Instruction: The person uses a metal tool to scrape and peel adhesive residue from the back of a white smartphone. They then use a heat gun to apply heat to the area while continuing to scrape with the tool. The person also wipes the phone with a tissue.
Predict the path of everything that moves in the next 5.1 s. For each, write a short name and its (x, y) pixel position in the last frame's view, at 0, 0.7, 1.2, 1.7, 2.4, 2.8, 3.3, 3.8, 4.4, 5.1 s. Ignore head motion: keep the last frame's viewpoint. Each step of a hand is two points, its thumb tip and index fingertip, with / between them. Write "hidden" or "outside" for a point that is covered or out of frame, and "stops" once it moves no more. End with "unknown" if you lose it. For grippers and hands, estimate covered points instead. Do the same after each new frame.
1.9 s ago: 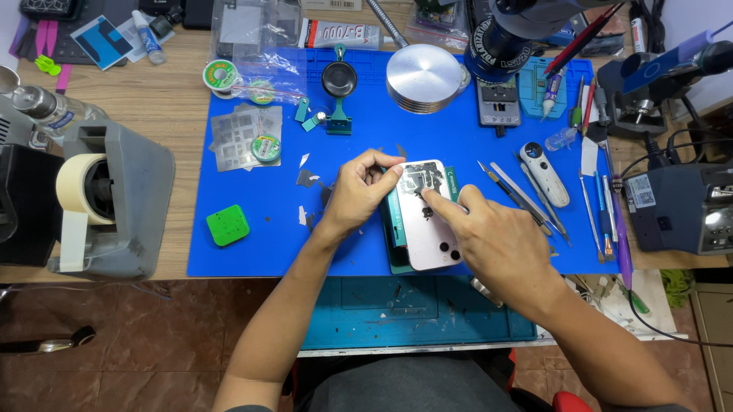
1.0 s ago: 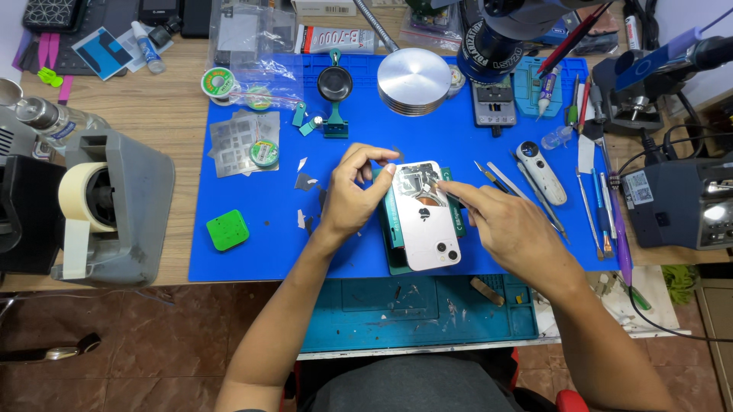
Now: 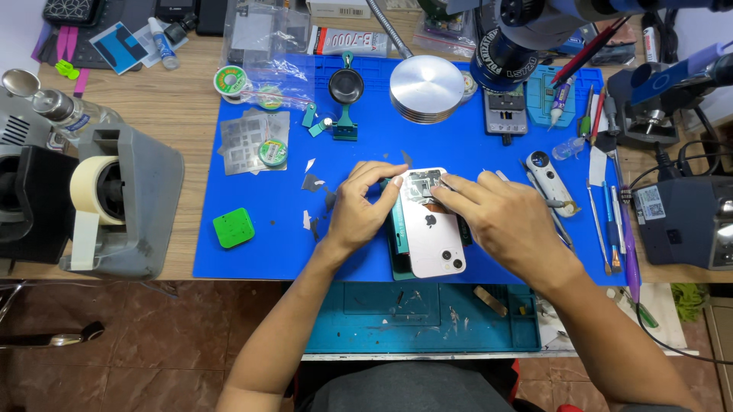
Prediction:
left hand: (399, 178)/(407, 167) (399, 180)/(405, 167) (401, 181)/(405, 167) (400, 178)/(403, 156) (401, 201)/(405, 205) (405, 203)/(407, 207) (396, 198)/(402, 201) (397, 201)/(403, 204) (408, 196)/(415, 189) (417, 199)/(415, 197)
right hand: (462, 198)/(438, 192) (459, 198)/(433, 188) (462, 193)/(441, 186) (487, 183)/(472, 170) (429, 200)/(433, 200) (429, 190)/(434, 192) (422, 199)/(436, 200) (438, 192)/(435, 188) (432, 194)/(434, 193) (427, 204)/(427, 202)

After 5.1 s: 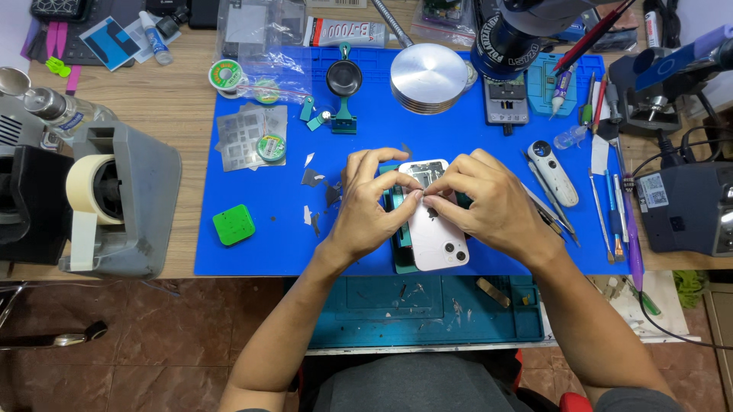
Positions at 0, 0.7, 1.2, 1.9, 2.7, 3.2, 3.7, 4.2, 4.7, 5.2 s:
left hand: (419, 193)/(417, 190) (416, 197)/(415, 192) (412, 206)/(414, 198) (409, 207)/(419, 193) (407, 209)/(418, 195) stops
right hand: (429, 198)/(430, 195) (429, 194)/(437, 196) (430, 193)/(437, 195) (430, 200)/(444, 201) (430, 198)/(427, 196) (429, 192)/(430, 191) (433, 190)/(438, 189) (432, 189)/(437, 190) (431, 191)/(439, 199) (438, 190)/(435, 191)

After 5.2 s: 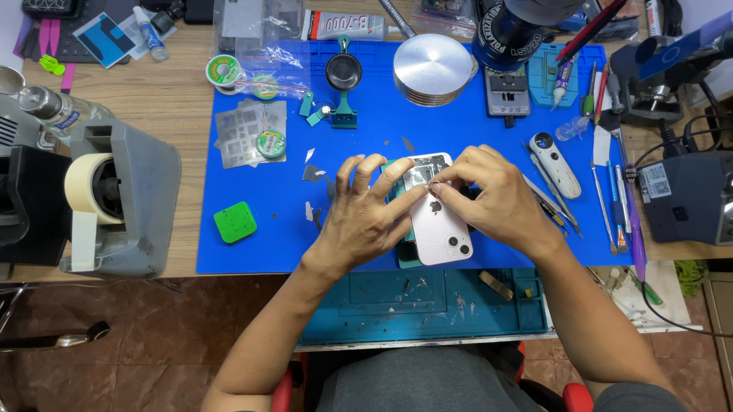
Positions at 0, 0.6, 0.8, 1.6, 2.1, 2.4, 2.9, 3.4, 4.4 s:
metal scraper knife: (555, 195) (555, 195) (555, 195) (555, 195) (555, 195) (555, 195) (555, 195) (555, 195) (609, 198)
left hand: (405, 206)/(424, 186) (404, 208)/(425, 186) (405, 208)/(424, 187) (404, 208)/(424, 188) (415, 198)/(423, 187) (440, 168)/(439, 154) (377, 182)/(390, 161) (386, 177)/(394, 151) (428, 230)/(393, 134)
right hand: (440, 184)/(437, 185) (442, 182)/(438, 185) (443, 182)/(441, 187) (451, 181)/(441, 179) (502, 155)/(497, 153) (573, 186)/(567, 183) (464, 292)/(486, 233) (426, 269)/(476, 214) (636, 235)/(631, 211)

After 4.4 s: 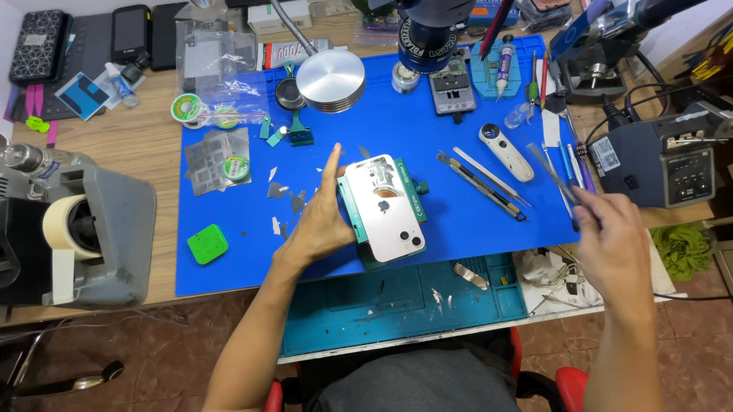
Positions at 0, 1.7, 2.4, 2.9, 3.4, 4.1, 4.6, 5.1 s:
metal scraper knife: (555, 179) (315, 204) (321, 191) (320, 193) (318, 201) (329, 206) (328, 215) (328, 220)
black and teal heat gun: hidden hidden (512, 182) (515, 179) (524, 189) (529, 192) (531, 192) (536, 193)
left hand: (381, 230)/(335, 145) (334, 204)/(331, 189) (342, 189)/(339, 177) (342, 191)/(339, 180) (342, 196)/(338, 185) (350, 200)/(343, 196) (353, 206)/(347, 205) (356, 212)/(347, 209)

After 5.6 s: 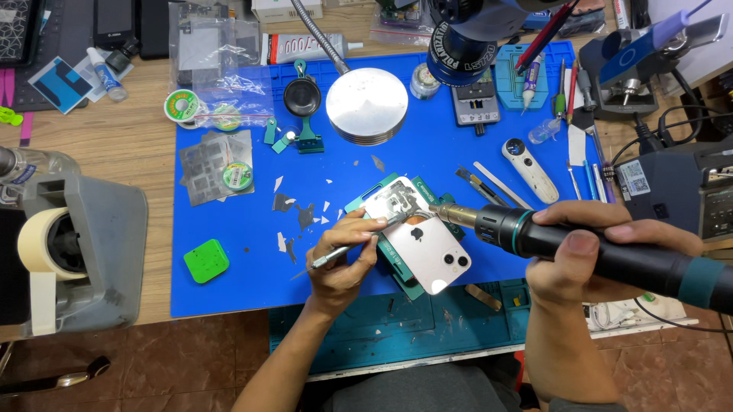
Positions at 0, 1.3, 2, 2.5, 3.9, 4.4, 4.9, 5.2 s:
metal scraper knife: (347, 247) (349, 246) (349, 245) (351, 245) (348, 246) (351, 244) (370, 258) (348, 247)
black and teal heat gun: (598, 253) (611, 258) (616, 259) (615, 261) (614, 262) (612, 265) (628, 265) (602, 265)
left hand: (376, 240)/(368, 238) (377, 241)/(372, 236) (377, 242)/(374, 239) (379, 242)/(376, 238) (374, 241)/(369, 240) (380, 239)/(375, 235) (400, 245)/(400, 246) (373, 238)/(370, 236)
right hand: (582, 223)/(622, 231) (599, 226)/(639, 237) (599, 228)/(639, 239) (598, 231)/(644, 242) (599, 233)/(644, 241) (595, 236)/(640, 244) (621, 237)/(664, 252) (586, 238)/(629, 243)

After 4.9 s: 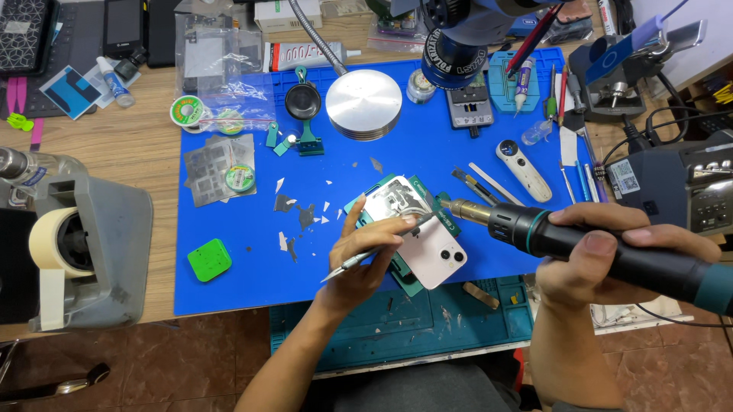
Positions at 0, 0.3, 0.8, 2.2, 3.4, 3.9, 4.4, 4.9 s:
metal scraper knife: (366, 253) (346, 242) stops
black and teal heat gun: (608, 251) (583, 250) (582, 246) (585, 247) (579, 245) (583, 246) stops
left hand: (396, 240)/(396, 240) (370, 234)/(366, 231) (369, 235)/(366, 232) (371, 231)/(364, 227) (369, 230)/(362, 225) (371, 234)/(365, 230) (373, 235)/(370, 231) (368, 231)/(362, 227)
right hand: (600, 224)/(641, 238) (568, 225)/(608, 230) (566, 220)/(606, 226) (568, 221)/(605, 227) (564, 220)/(604, 225) (570, 222)/(607, 227) stops

